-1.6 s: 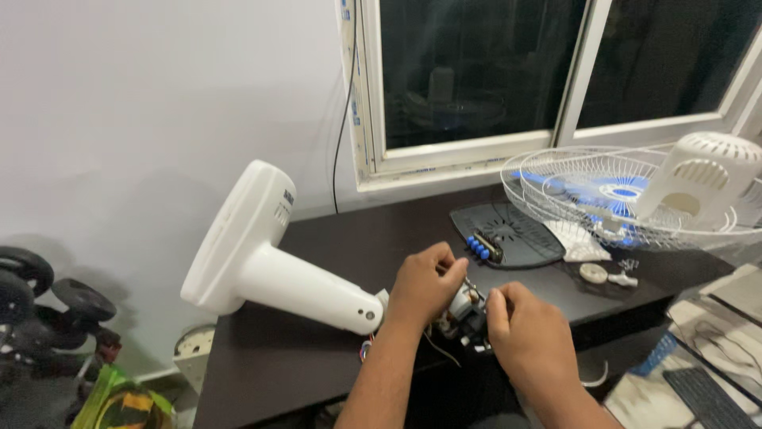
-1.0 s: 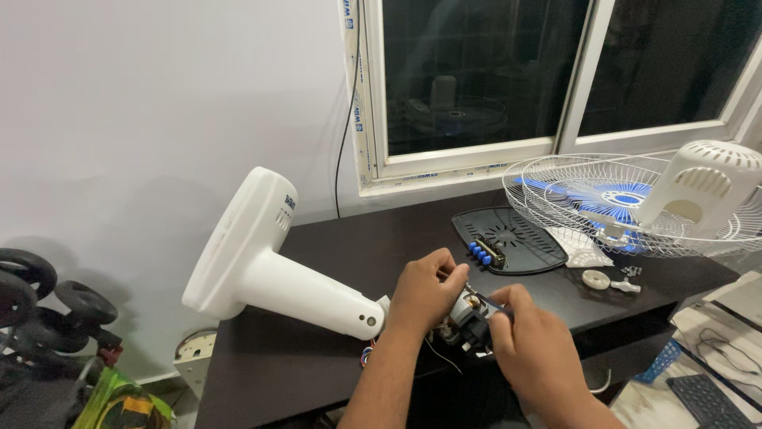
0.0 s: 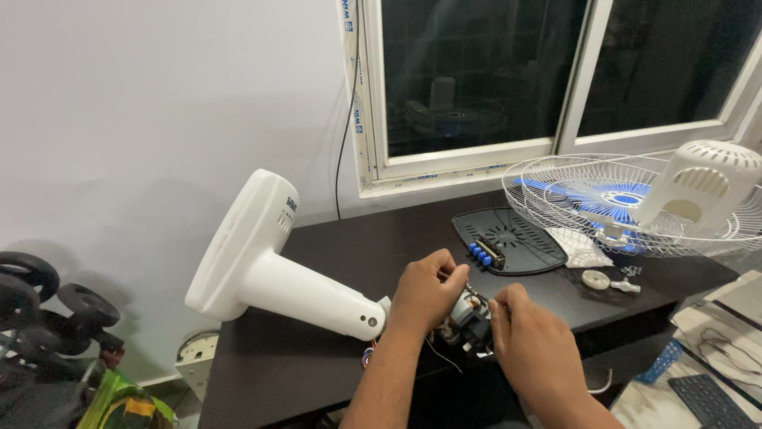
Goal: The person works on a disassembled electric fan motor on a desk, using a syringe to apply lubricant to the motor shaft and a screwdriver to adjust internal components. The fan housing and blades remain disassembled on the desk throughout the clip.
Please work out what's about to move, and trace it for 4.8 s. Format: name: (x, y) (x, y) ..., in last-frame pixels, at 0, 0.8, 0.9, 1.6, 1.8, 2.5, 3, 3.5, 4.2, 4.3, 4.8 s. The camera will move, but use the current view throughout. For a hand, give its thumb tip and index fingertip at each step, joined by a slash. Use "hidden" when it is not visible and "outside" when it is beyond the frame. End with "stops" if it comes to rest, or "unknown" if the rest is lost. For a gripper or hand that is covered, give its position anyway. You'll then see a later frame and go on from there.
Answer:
small blue screwdriver: (486, 302) (488, 301) (485, 298) (484, 299) (486, 297) (486, 299) (504, 307) (502, 307) (487, 300) (486, 300) (495, 305)
right hand: (492, 304)/(503, 307) (494, 299)/(500, 303) (494, 295)/(504, 310) (490, 301)/(496, 297) (495, 305)/(494, 294) (493, 299)/(500, 307) (497, 300)/(499, 304) (496, 307)/(497, 311) (491, 307)/(492, 300) stops

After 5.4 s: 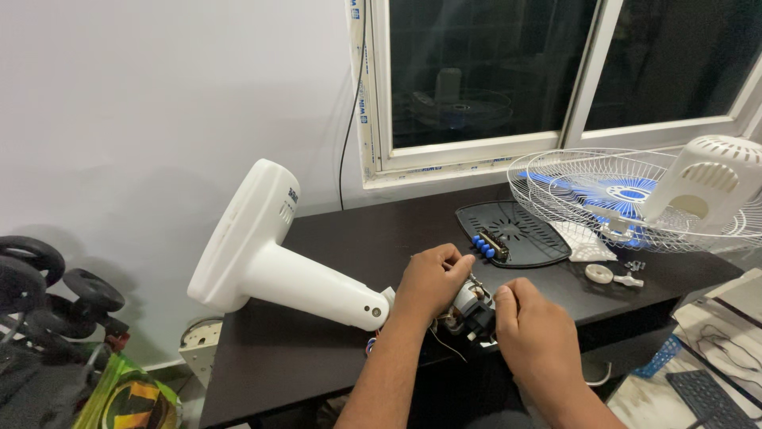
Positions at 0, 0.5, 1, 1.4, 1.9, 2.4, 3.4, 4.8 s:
small blue screwdriver: (492, 296) (491, 294) (489, 292) (488, 291) (496, 295) (491, 293) (523, 286) hidden
right hand: (503, 287)/(504, 298) (502, 285)/(501, 300) (501, 284)/(499, 297) (495, 288)/(498, 296) (499, 299)/(497, 286) (497, 289)/(501, 299) (521, 298)/(528, 293) (482, 274)/(489, 287)

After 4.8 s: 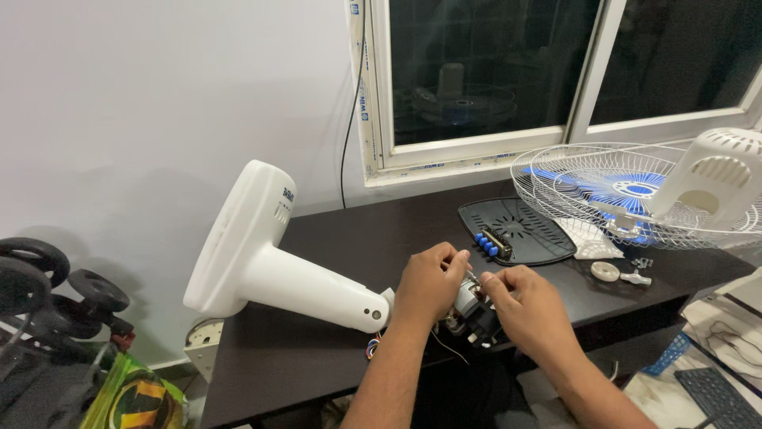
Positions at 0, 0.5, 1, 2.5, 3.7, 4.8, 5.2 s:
long metal motor screw: (475, 279) (472, 277) (473, 279) (482, 282) (699, 262) (646, 267) (646, 268)
right hand: (484, 275)/(492, 288) (481, 281)/(488, 290) (477, 287)/(488, 286) (488, 300)/(494, 300) (686, 275)/(687, 270) (641, 275)/(646, 274) (641, 277)/(646, 273)

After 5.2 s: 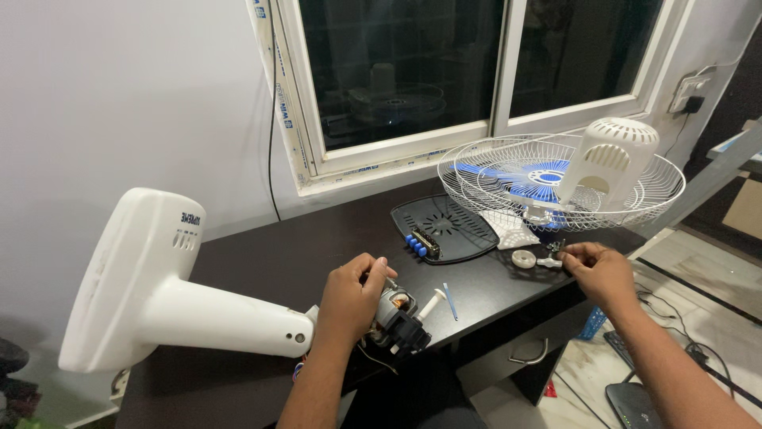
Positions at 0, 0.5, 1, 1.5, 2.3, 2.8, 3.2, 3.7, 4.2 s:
white fan stand with exposed motor: (224, 319) (226, 316) (230, 305) stops
long metal motor screw: (561, 251) (576, 269) (576, 269) (573, 274) (566, 252) stops
right hand: (563, 258)/(568, 253) (603, 260)/(612, 257) (506, 318)/(510, 311) (579, 279)/(584, 272) (570, 257)/(570, 251) stops

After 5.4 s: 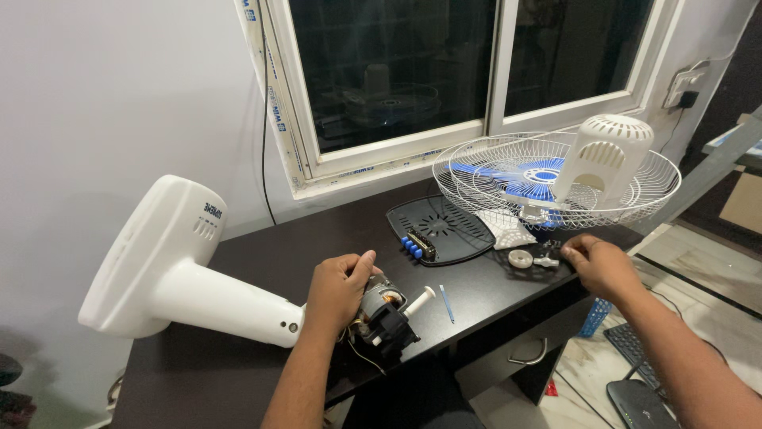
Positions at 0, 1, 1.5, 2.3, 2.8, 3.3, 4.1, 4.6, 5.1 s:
left hand: (373, 253)/(379, 273) (373, 254)/(379, 276) (372, 253)/(379, 274) (373, 254)/(379, 276) (373, 253)/(380, 275) (373, 254)/(379, 277) (372, 254)/(378, 276) (356, 256)/(358, 275) (344, 261)/(340, 272)
right hand: (565, 250)/(570, 247) (569, 250)/(569, 248) (560, 259)/(564, 252) (556, 256)/(564, 251) (557, 255)/(563, 251) (558, 258)/(563, 250) (576, 292)/(572, 281) (430, 305)/(434, 268) (362, 334)/(377, 278)

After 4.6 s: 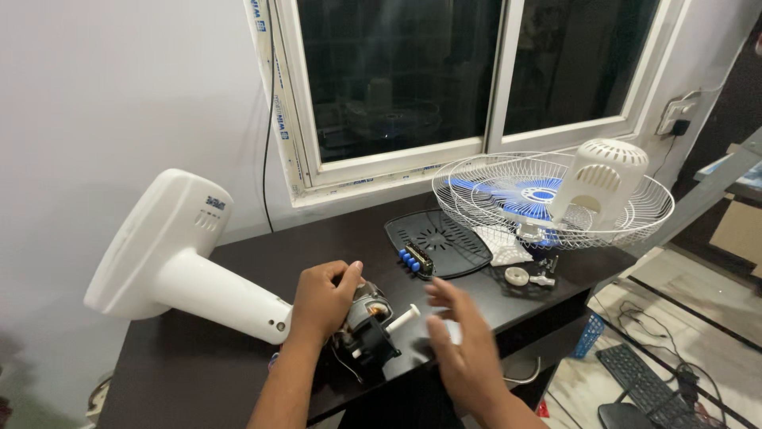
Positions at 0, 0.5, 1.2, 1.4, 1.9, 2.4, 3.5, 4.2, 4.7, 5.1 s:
white fan stand with exposed motor: (221, 297) (218, 299) (244, 282) (257, 270) (273, 257) (308, 246) (343, 240) (340, 241) (359, 246) (362, 244)
left hand: (358, 264)/(359, 283) (346, 269)/(341, 280) (316, 293)/(320, 298) (316, 289)/(323, 285) (306, 282)/(313, 266) (321, 287)/(334, 286) (330, 289)/(333, 287) (323, 288)/(331, 289) (319, 282)/(325, 306) (311, 283)/(317, 319)
right hand: (430, 315)/(435, 279) (361, 342)/(378, 287) (355, 350)/(379, 271) (356, 352)/(376, 272) (359, 354)/(362, 281) (362, 353)/(346, 298) (368, 355)/(369, 290) (353, 350)/(372, 283) (357, 361)/(360, 289) (353, 357)/(365, 288)

